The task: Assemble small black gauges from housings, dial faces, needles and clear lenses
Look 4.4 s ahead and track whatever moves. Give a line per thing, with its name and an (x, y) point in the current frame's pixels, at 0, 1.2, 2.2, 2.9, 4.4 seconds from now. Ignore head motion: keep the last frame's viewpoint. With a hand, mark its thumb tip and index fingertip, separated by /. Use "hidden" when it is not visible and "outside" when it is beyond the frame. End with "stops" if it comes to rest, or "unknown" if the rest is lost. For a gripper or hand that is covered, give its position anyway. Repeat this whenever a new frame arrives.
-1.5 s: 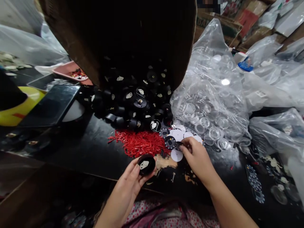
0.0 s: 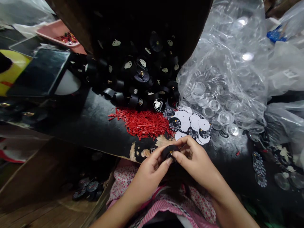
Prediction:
round black gauge housing: (170, 153) (161, 142) (165, 146) hidden (99, 171)
black printed dial face: (171, 155) (162, 141) (167, 146) hidden hidden
left hand: (172, 157)/(175, 144) (158, 143)/(159, 132) (165, 148)/(167, 139) unknown
right hand: (174, 152)/(176, 147) (167, 147)/(166, 153) (169, 152)/(175, 163) (203, 129)/(203, 127) (180, 145)/(176, 151)

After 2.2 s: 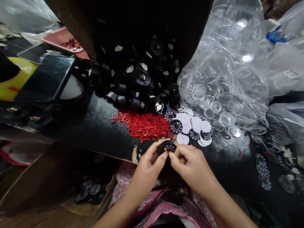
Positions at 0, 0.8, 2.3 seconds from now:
round black gauge housing: (167, 148) hidden (102, 174)
right hand: (171, 154)/(177, 165) (205, 130)/(205, 129) (182, 148)/(178, 153)

